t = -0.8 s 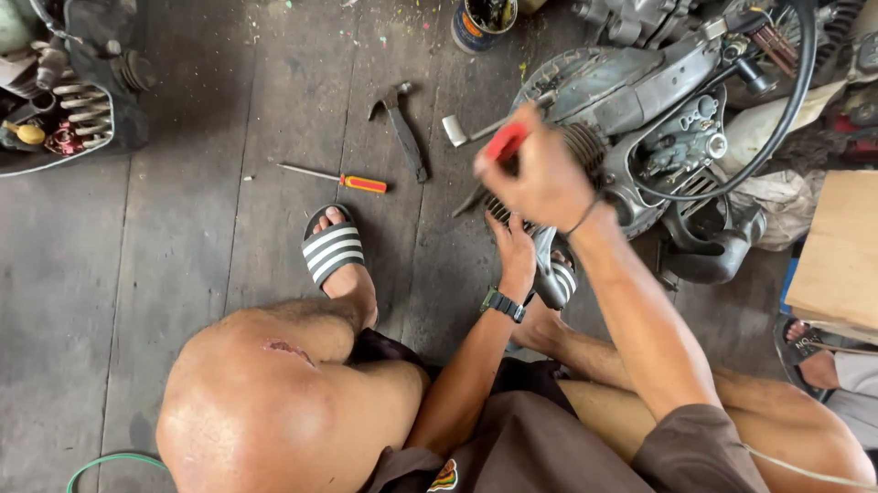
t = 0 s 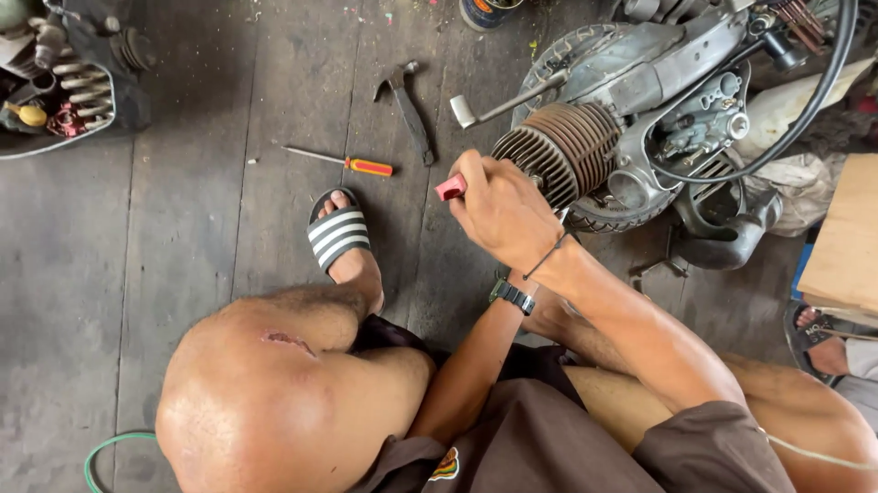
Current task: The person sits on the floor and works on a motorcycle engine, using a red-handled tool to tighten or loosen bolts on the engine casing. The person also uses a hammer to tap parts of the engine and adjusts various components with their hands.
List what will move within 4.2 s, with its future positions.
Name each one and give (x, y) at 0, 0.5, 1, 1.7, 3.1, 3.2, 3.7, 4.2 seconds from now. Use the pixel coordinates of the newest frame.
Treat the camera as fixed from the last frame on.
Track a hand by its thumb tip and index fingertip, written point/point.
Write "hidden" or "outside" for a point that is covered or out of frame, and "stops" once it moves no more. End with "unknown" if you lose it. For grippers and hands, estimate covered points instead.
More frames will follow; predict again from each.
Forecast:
red-handled wire brush: (456, 186) (420, 193) (441, 170) (527, 120) (560, 104) (536, 119) (554, 108) (569, 111)
left hand: (521, 205)/(508, 190) (521, 204)/(521, 189) (517, 200)/(523, 179) (515, 202)/(527, 189) (520, 208)/(536, 200) (522, 208)/(539, 202) (519, 206)/(521, 199) (521, 207)/(523, 197)
right hand: (450, 200)/(460, 181) (445, 184)/(444, 185) (465, 174)/(462, 167) (510, 134)/(546, 95) (564, 75)/(583, 58) (543, 86)/(566, 64) (568, 78)/(608, 43) (590, 74)/(642, 33)

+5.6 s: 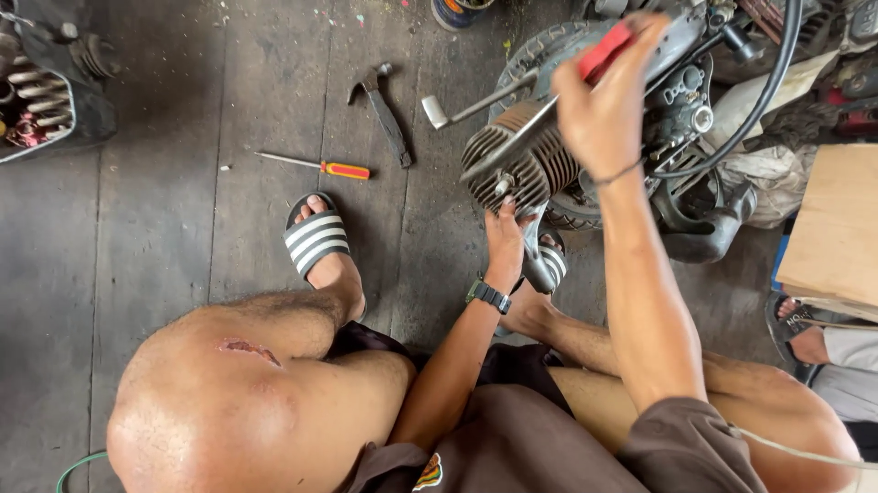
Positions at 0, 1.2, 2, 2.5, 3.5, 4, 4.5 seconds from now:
red-handled wire brush: (546, 112) (547, 130) (577, 132) (586, 177) (487, 199) (454, 207) (456, 213)
left hand: (510, 197)/(512, 186) (501, 205)/(503, 189) (501, 203)/(504, 189) (474, 188)/(472, 168) unknown
right hand: (570, 69)/(613, 21) (562, 101)/(613, 62) (612, 107)/(650, 106) (589, 225)/(635, 204) (445, 206)/(434, 220) (449, 214)/(437, 226) (447, 219)/(438, 227)

